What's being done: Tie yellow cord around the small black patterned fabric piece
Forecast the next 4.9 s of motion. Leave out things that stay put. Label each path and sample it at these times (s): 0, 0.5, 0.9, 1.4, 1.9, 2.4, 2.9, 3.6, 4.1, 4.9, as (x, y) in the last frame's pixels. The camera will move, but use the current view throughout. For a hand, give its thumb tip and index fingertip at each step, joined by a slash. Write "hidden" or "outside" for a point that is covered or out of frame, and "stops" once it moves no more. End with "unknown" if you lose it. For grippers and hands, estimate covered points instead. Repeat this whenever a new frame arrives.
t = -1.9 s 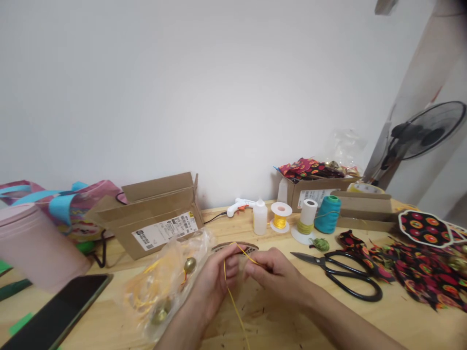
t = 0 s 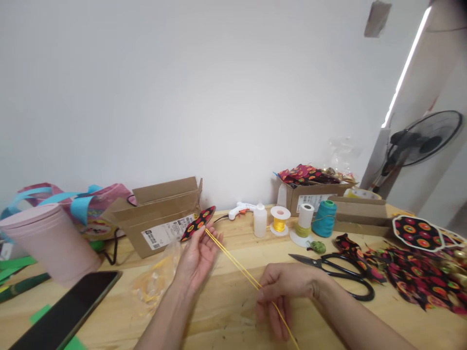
small black patterned fabric piece: (198, 223) (209, 224) (214, 226) (242, 235) (250, 235) (251, 235) (250, 237) (250, 234) stops
yellow cord: (241, 269) (252, 278) (244, 282) (251, 278) (257, 274) (271, 271) (271, 271) (270, 273) (268, 274) (258, 274)
left hand: (205, 228)/(210, 223) (215, 231)/(219, 227) (221, 234)/(226, 229) (252, 248)/(260, 249) (252, 251)/(256, 253) (251, 254)/(253, 259) (256, 255)/(260, 257) (252, 257)/(254, 254) (253, 251)/(253, 255) (252, 251)/(253, 251)
right hand: (258, 298)/(262, 331) (269, 310)/(269, 331) (262, 296)/(260, 304) (248, 231)/(260, 252) (255, 232)/(252, 246) (257, 233)/(254, 246) (255, 235)/(253, 253) (257, 233)/(256, 247) stops

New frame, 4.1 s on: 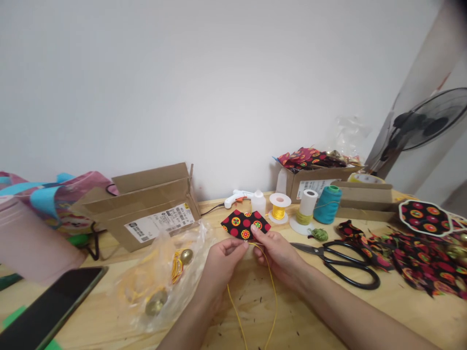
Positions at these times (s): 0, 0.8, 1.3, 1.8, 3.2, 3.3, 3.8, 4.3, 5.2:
small black patterned fabric piece: (245, 226) (247, 222) (249, 221) (249, 221) (248, 231) (251, 235) (241, 226) (234, 222) (193, 229)
yellow cord: (267, 267) (255, 267) (246, 272) (245, 271) (227, 310) (225, 302) (236, 274) (249, 271) (239, 257)
left hand: (250, 243)/(250, 247) (249, 243)/(250, 242) (246, 240)/(247, 242) (243, 236)/(249, 240) (250, 245)/(247, 260) (246, 240)/(241, 261) (239, 229)/(251, 226) (235, 229)/(241, 221) (208, 222)/(211, 214)
right hand: (253, 225)/(257, 244) (255, 221)/(255, 241) (255, 223)/(256, 236) (257, 221)/(256, 241) (247, 242)/(247, 254) (248, 249)/(247, 260) (245, 236)/(234, 250) (242, 251)/(237, 265) (250, 244)/(237, 280)

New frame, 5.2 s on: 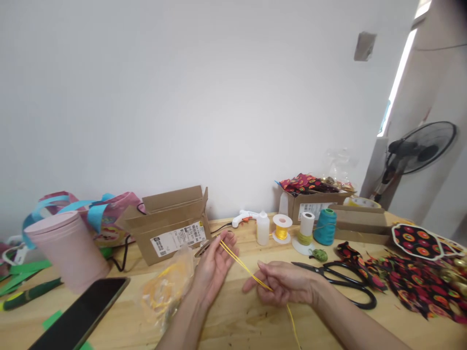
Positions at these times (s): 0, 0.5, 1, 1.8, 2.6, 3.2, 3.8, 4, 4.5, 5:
small black patterned fabric piece: (209, 244) (203, 240) (219, 243) (248, 258) (245, 243) (230, 237) (237, 239) (236, 238) (237, 240) (231, 238)
yellow cord: (248, 270) (245, 269) (246, 288) (267, 299) (246, 286) (246, 299) (246, 281) (246, 280) (253, 275) (246, 265)
left hand: (221, 238)/(224, 231) (210, 234)/(213, 227) (230, 242)/(234, 235) (263, 266)/(264, 260) (247, 247)/(253, 248) (232, 243)/(236, 243) (242, 246)/(248, 247) (243, 246)/(247, 246) (238, 246)/(241, 250) (232, 244)/(235, 245)
right hand: (258, 258)/(246, 290) (265, 282)/(252, 289) (282, 315)/(261, 319) (261, 246)/(261, 256) (253, 257)/(254, 259) (260, 255)/(257, 255) (252, 249)/(250, 250) (252, 250)/(250, 251) (254, 250)/(251, 253) (243, 266)/(245, 273)

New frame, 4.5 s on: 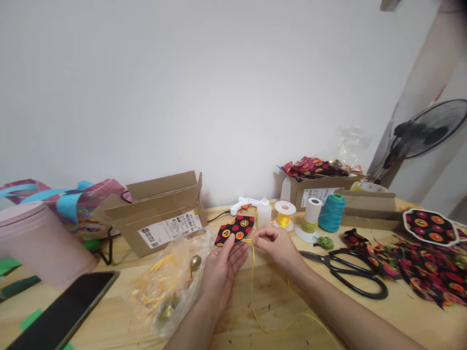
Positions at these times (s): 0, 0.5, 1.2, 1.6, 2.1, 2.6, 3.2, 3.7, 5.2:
small black patterned fabric piece: (235, 230) (228, 228) (227, 228) (221, 226) (244, 233) (246, 227) (249, 220) (252, 218) (249, 241)
yellow cord: (253, 267) (245, 257) (246, 270) (237, 287) (242, 280) (248, 280) (259, 260) (243, 256) (228, 255)
left hand: (236, 237)/(240, 240) (229, 234)/(233, 236) (225, 235)/(229, 234) (223, 234)/(225, 231) (250, 245)/(252, 245) (250, 246)/(252, 246) (243, 239)/(246, 242) (247, 242)/(246, 240) (233, 242)/(236, 246)
right hand: (254, 240)/(251, 244) (242, 258)/(244, 265) (241, 271)/(250, 277) (252, 238)/(249, 244) (256, 230)/(263, 249) (254, 231)/(255, 245) (257, 229)/(257, 239) (263, 224)/(259, 238) (258, 236)/(271, 249)

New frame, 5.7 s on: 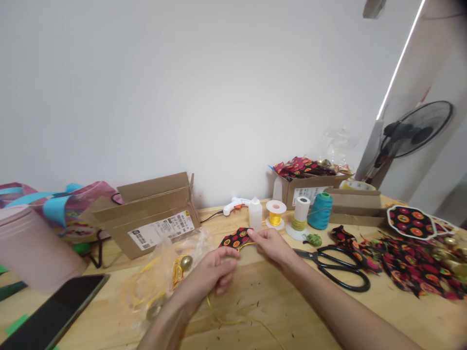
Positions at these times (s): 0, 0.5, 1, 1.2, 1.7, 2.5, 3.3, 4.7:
small black patterned fabric piece: (237, 239) (235, 245) (233, 233) (234, 235) (238, 245) (225, 232) (204, 227) (230, 234)
yellow cord: (241, 250) (245, 255) (241, 262) (237, 264) (237, 261) (221, 264) (220, 270) (242, 267)
left hand: (238, 260)/(240, 258) (248, 287)/(247, 286) (245, 249)/(246, 259) (243, 250)/(244, 255) (242, 253)/(240, 258) (222, 235)/(225, 231) (209, 230)/(211, 225) (232, 238)/(241, 235)
right hand: (248, 231)/(263, 247) (250, 230)/(258, 242) (250, 225)/(259, 240) (252, 223)/(255, 238) (253, 223)/(251, 223) (220, 303)/(223, 303) (238, 242)/(238, 257) (233, 247)/(233, 261)

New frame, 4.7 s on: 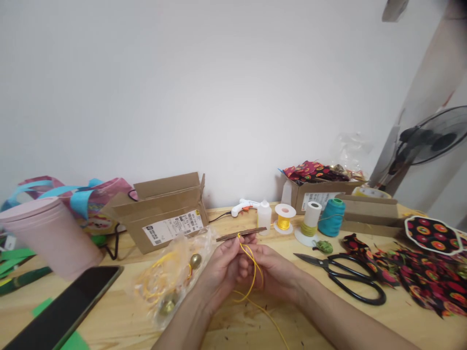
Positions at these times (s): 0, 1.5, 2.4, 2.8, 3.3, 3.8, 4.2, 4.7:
small black patterned fabric piece: (241, 234) (230, 239) (231, 238) (230, 238) (231, 241) (232, 239) (233, 241) (237, 241)
yellow cord: (252, 267) (228, 261) (239, 242) (239, 242) (242, 247) stops
left hand: (242, 238)/(251, 236) (229, 237)/(234, 240) (235, 237)/(239, 239) (231, 238)/(237, 238) (237, 242)/(241, 241) (239, 243)/(239, 244) (238, 240)/(236, 252) (238, 241)/(238, 249)

